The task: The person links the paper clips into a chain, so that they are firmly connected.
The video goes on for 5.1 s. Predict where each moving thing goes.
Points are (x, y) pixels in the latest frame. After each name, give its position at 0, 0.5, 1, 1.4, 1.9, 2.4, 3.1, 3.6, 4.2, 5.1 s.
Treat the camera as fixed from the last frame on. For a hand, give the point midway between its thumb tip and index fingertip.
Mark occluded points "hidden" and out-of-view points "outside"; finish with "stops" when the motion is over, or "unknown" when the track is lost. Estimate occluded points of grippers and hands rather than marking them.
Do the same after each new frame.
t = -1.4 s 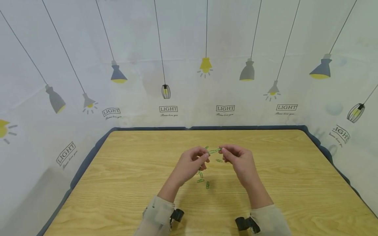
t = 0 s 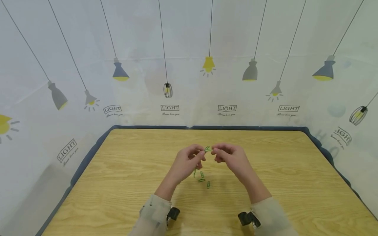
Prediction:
green paper clip chain: (196, 168) (191, 170) (190, 171) (189, 175) stops
green paper clip: (209, 185) (209, 185) (209, 185) hidden hidden hidden (210, 154) (205, 152) (204, 151) (203, 157)
left hand: (206, 150) (201, 151) (198, 152) (198, 155) (198, 157) stops
right hand: (213, 148) (208, 158) (205, 178) (206, 182) (209, 183) (210, 182) (209, 153) (205, 149) (206, 148) (203, 154)

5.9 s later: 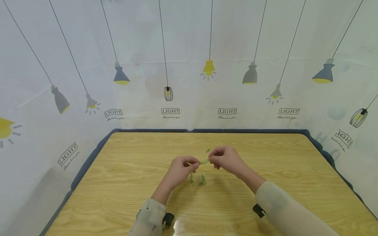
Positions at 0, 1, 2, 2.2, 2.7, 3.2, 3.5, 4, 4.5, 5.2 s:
green paper clip: (221, 163) (221, 163) (221, 163) (221, 163) (221, 163) (221, 165) (222, 158) (213, 153) (201, 157) (201, 159)
right hand: (208, 157) (203, 159) (214, 153) (218, 155) (220, 162) (222, 163) (220, 157) (210, 151) (201, 153) (204, 153)

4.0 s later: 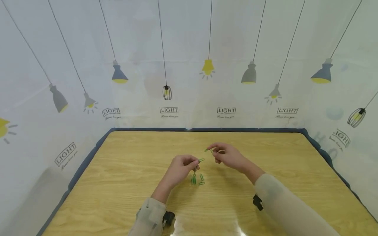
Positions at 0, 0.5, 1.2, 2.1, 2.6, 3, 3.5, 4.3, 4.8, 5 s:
green paper clip: (212, 153) (200, 157) (200, 158) (197, 155) stops
right hand: (209, 150) (200, 153) (203, 153) (200, 153) (200, 154) (200, 154) (199, 154) (199, 154) (199, 163) (200, 170)

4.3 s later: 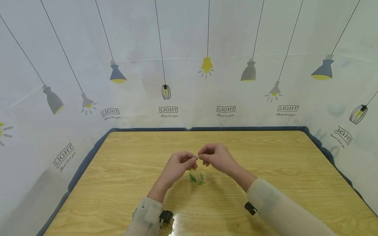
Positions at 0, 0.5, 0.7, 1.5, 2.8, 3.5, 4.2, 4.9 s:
green paper clip: (202, 177) (202, 177) (202, 177) (204, 175) (197, 158) (198, 158) (197, 158) (201, 154)
right hand: (199, 154) (199, 162) (200, 170) (205, 171) (199, 157) (200, 157) (199, 160) (202, 152)

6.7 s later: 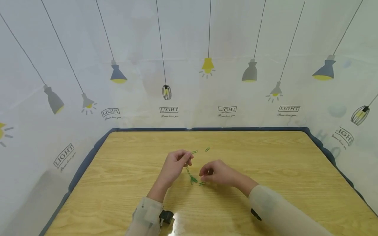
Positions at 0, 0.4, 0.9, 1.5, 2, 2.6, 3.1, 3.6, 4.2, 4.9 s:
green paper clip: (202, 184) (201, 184) (202, 185) (207, 172) (199, 154) (198, 155) (200, 153) stops
left hand: (192, 153) (192, 154) (193, 156) (194, 155) (195, 156) (196, 157) (197, 158) (201, 155) stops
right hand: (201, 174) (201, 181) (201, 182) (203, 168) (202, 148) (200, 150) (203, 147) (202, 148) (201, 150) (206, 148)

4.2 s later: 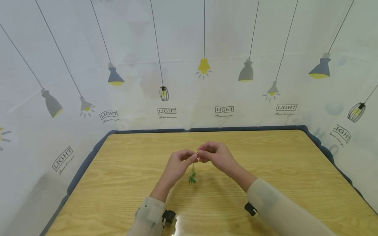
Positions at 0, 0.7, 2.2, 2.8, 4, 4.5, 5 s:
green paper clip: (205, 150) (205, 150) (205, 150) (205, 150) (205, 150) (207, 148) (204, 134)
right hand: (198, 150) (204, 148) (209, 143) (206, 148) (207, 149) (209, 147) (204, 135)

